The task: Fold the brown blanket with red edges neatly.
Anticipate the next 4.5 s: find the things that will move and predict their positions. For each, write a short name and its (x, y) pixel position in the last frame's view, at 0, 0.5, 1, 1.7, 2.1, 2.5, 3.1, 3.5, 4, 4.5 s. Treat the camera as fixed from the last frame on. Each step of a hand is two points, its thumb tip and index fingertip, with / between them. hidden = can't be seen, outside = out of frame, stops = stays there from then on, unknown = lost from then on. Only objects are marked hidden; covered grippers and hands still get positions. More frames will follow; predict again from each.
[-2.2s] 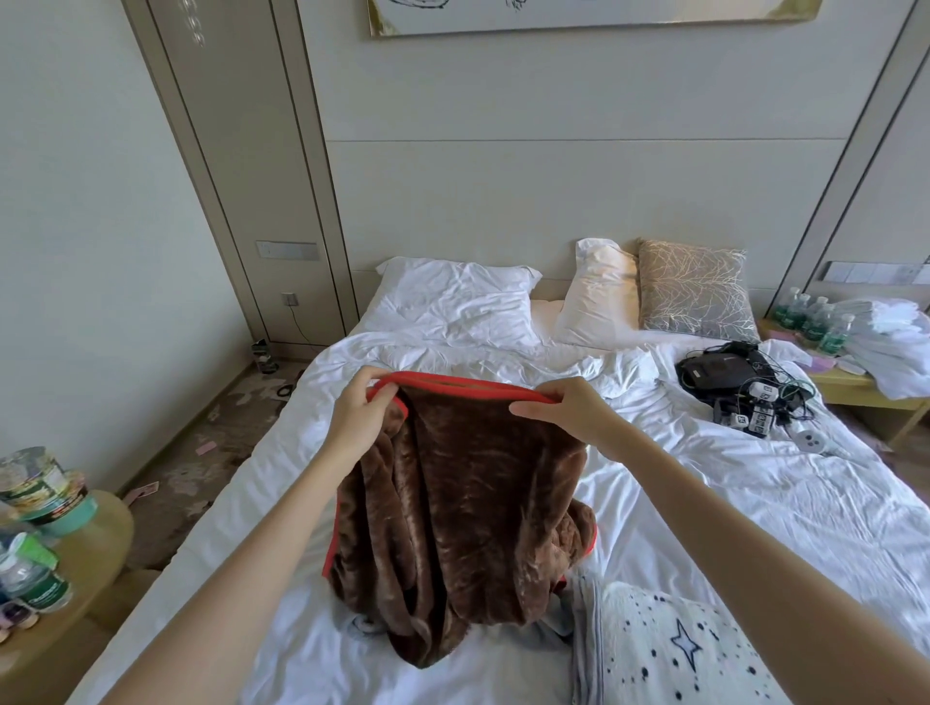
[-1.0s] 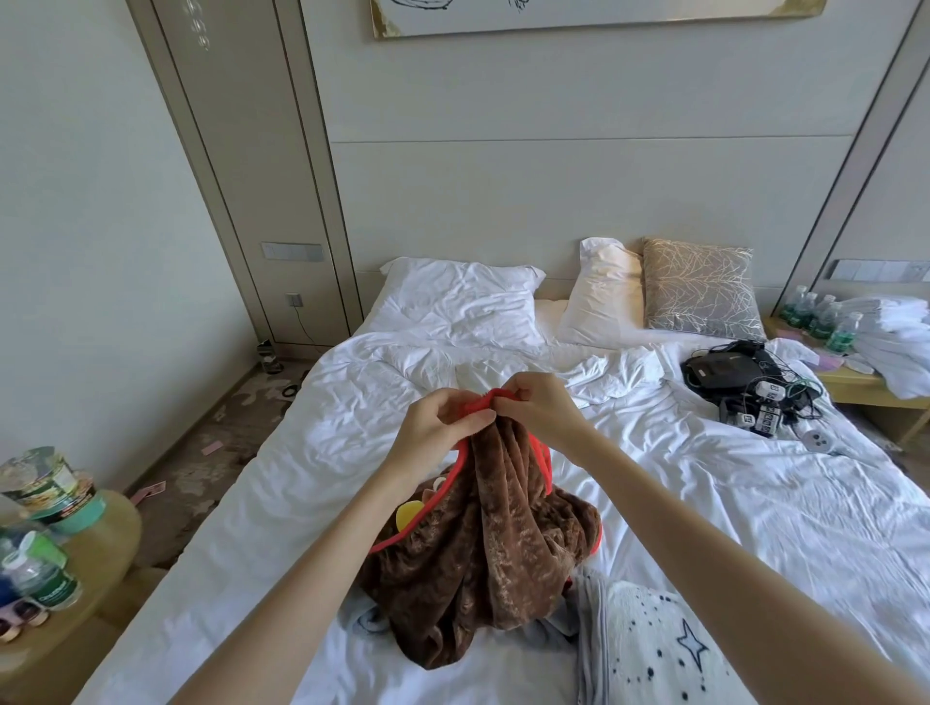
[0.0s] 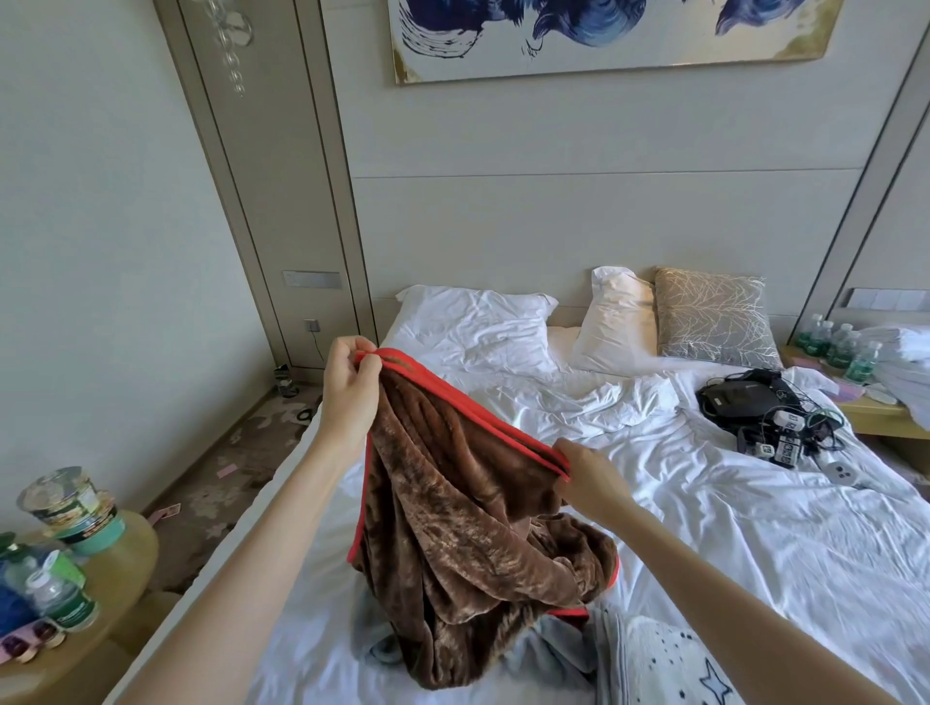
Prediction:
brown blanket with red edges: (465, 523) (455, 534) (457, 529) (483, 151) outside hidden hidden (504, 666) (520, 535) (523, 568)
left hand: (370, 361)/(375, 351) (331, 403)/(336, 393) (320, 413)/(332, 392) outside unknown
right hand: (565, 481)/(559, 471) (590, 480)/(573, 463) (606, 439)/(598, 441) outside unknown

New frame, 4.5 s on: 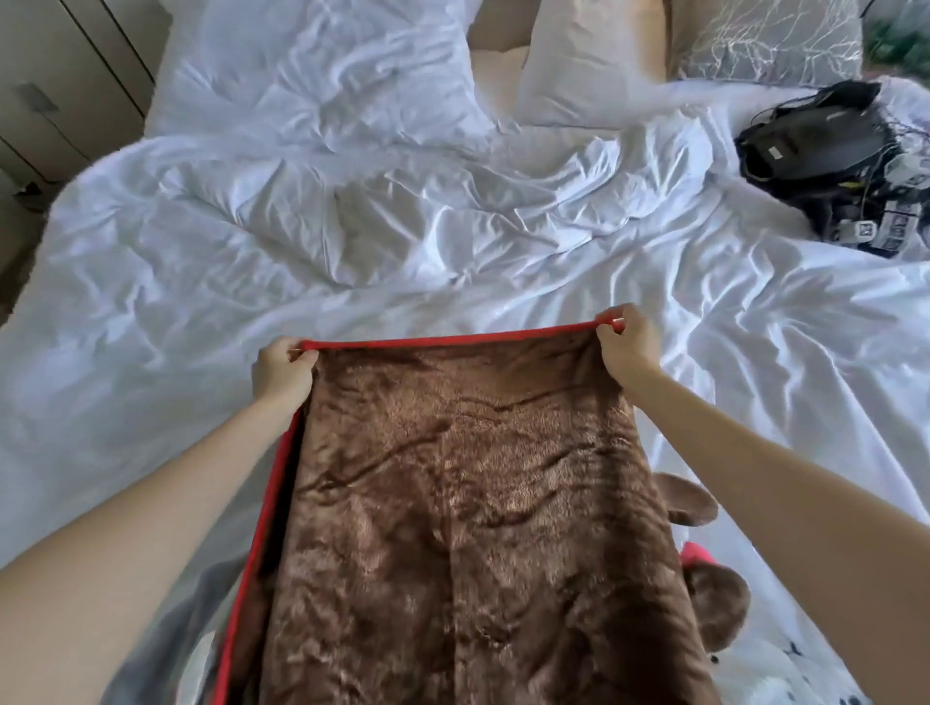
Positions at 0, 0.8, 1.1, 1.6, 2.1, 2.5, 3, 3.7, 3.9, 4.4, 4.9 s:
brown blanket with red edges: (472, 552) outside outside outside outside hidden outside outside outside outside outside
left hand: (308, 351)/(310, 346) (304, 528)/(319, 498) outside outside outside unknown
right hand: (609, 326)/(600, 316) (598, 526)/(600, 483) outside outside unknown

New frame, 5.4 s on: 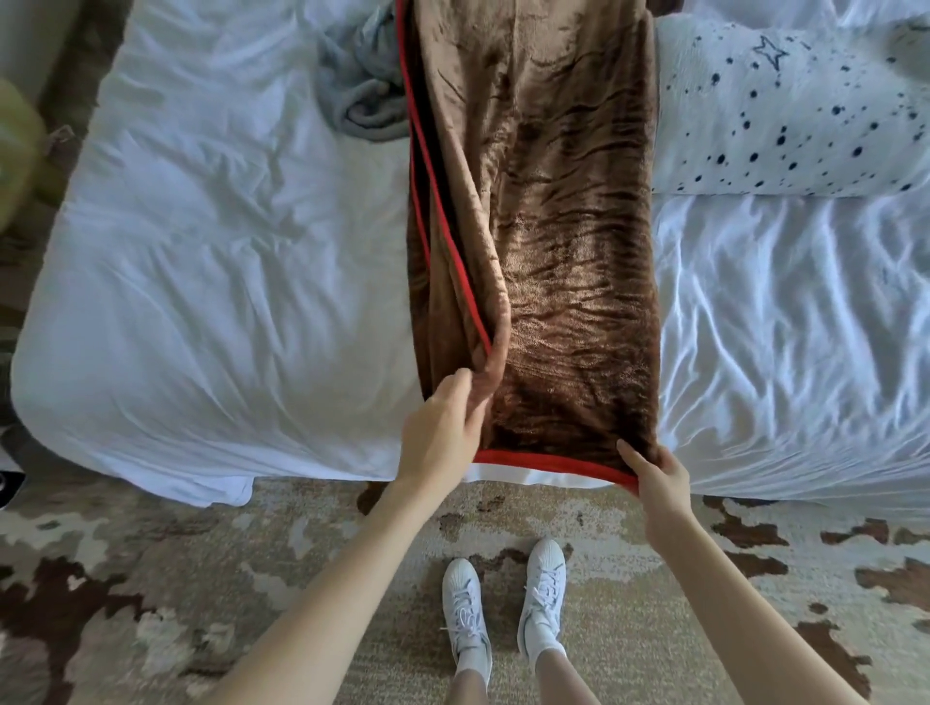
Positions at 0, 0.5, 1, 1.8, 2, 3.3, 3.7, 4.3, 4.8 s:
brown blanket with red edges: (538, 211) (536, 203) (536, 207) (516, 230) (509, 234) (513, 235) (533, 144) (507, 114) (510, 119)
left hand: (484, 392)/(471, 393) (528, 406)/(524, 370) (441, 368)/(455, 354) (364, 440)/(365, 437) (352, 422)/(370, 419) (323, 442)/(325, 452) (301, 297)/(305, 294) (368, 192)/(369, 185) (395, 195)/(393, 201)
right hand: (620, 443)/(623, 442) (592, 384)/(587, 389) (604, 367)/(602, 348) (445, 394)/(440, 371) (360, 440)/(360, 396) (669, 484)/(675, 472) (744, 318)/(763, 295) (657, 217)/(658, 212) (607, 164)/(615, 168)

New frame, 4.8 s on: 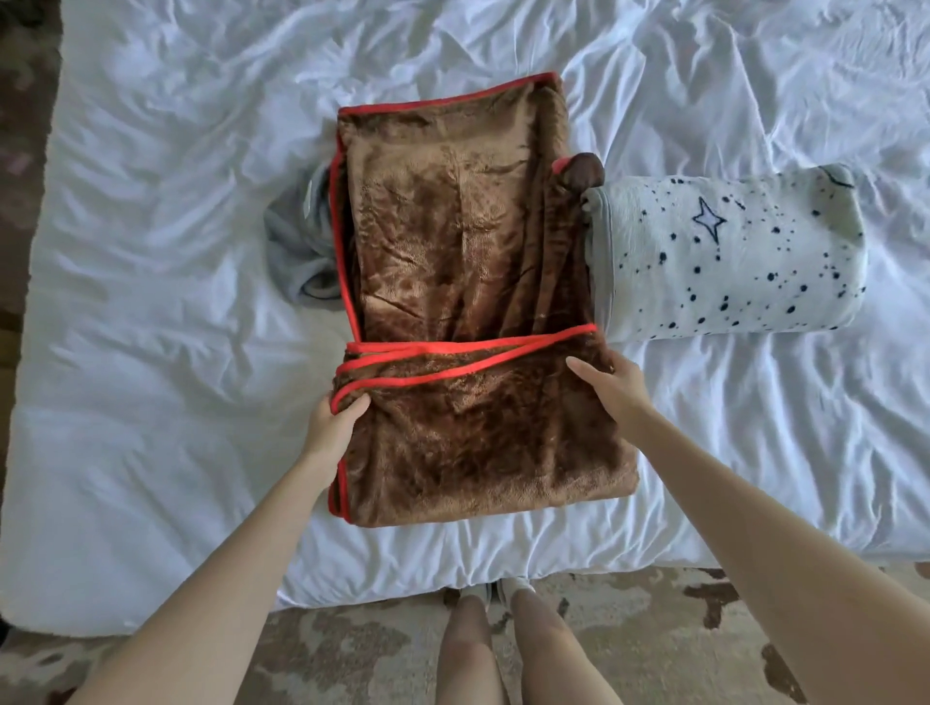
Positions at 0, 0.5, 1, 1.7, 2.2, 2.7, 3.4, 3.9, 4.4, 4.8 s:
brown blanket with red edges: (472, 313) (473, 300) (474, 300) (475, 322) (475, 347) (473, 382) (464, 293) (463, 285) (464, 285) (467, 294)
left hand: (369, 395)/(367, 393) (367, 407)/(353, 425) (390, 431)/(388, 434) (386, 484)/(377, 488) (345, 547)/(346, 526) (320, 540)/(319, 536) (346, 381)/(321, 369) (375, 327)/(354, 320) (376, 336)/(339, 343) (377, 347)/(363, 347)
right hand: (569, 358)/(577, 357) (581, 390)/(593, 398) (598, 415)/(599, 421) (602, 462)/(612, 467) (624, 509)/(624, 493) (630, 511)/(633, 501) (610, 355)/(610, 361) (558, 317)/(575, 309) (583, 328)/(593, 351) (560, 358)/(569, 357)

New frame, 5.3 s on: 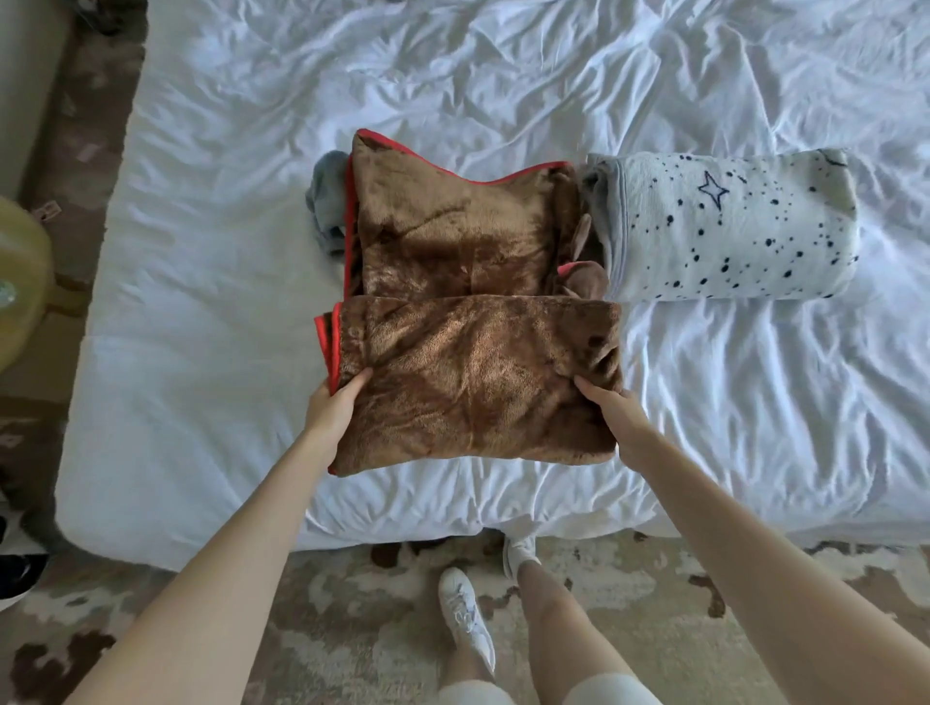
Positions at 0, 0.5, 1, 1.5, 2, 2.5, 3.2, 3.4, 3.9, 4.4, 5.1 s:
brown blanket with red edges: (472, 317) (451, 447) (440, 390) (454, 312) (457, 321) (463, 342) (625, 201) (747, 161) outside (813, 187) (800, 171)
left hand: (372, 364)/(365, 368) (352, 502)/(343, 513) (305, 390)/(308, 397) (336, 287)/(334, 289) (375, 288)/(359, 316) (378, 308)/(372, 346) (504, 97)/(484, 151) (652, 41)/(614, 91) outside (683, 147)/(647, 168) (757, 146)/(755, 115)
right hand: (572, 377)/(577, 379) (563, 521)/(574, 530) (578, 383)/(588, 383) (564, 265)/(580, 269) (535, 273)/(563, 296) (546, 307)/(562, 329) (756, 190)/(743, 203) (836, 176)/(818, 192) outside (896, 130)/(894, 152) (811, 155)/(799, 132)

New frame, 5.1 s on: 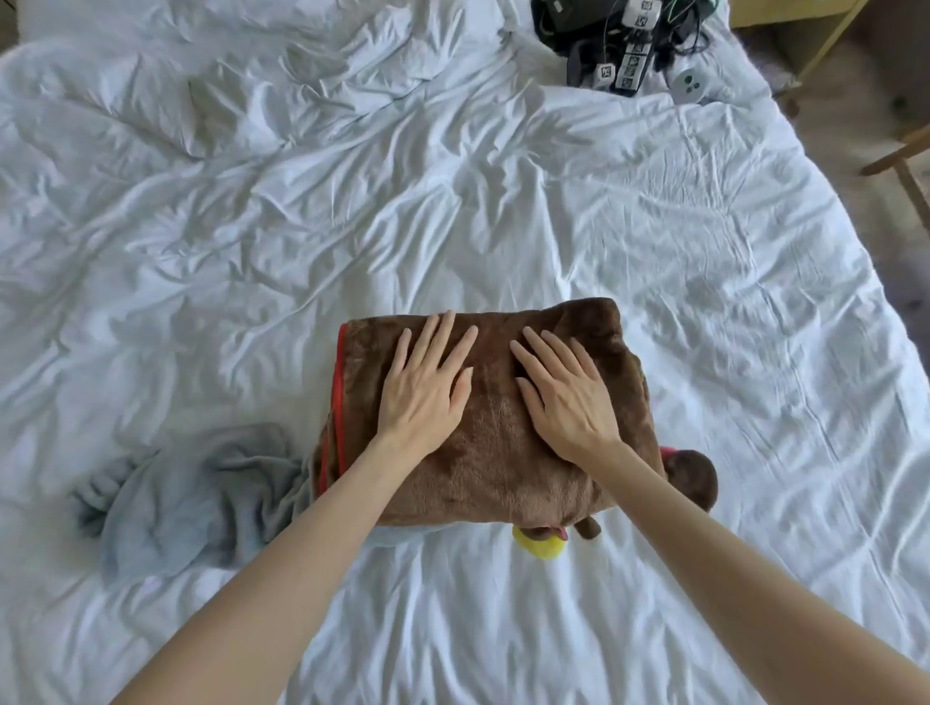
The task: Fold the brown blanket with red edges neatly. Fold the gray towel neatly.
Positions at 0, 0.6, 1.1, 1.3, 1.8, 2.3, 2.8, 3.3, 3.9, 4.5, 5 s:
brown blanket with red edges: (491, 414) (455, 420) stops
gray towel: (211, 501) (211, 501) (211, 501) (211, 501) (216, 506) (195, 474) (70, 421) outside outside outside outside
left hand: (464, 371)/(467, 329) (419, 399)/(409, 360) (308, 402)/(320, 388) (242, 482)/(244, 460) (209, 564)/(221, 489) (140, 480)/(150, 456) outside/(16, 376) outside unknown
right hand: (523, 377)/(520, 341) (541, 385)/(555, 346) (445, 393)/(452, 364) (337, 448)/(338, 416) (306, 528)/(308, 467) (198, 438)/(203, 432) (66, 329)/(95, 338) outside unknown

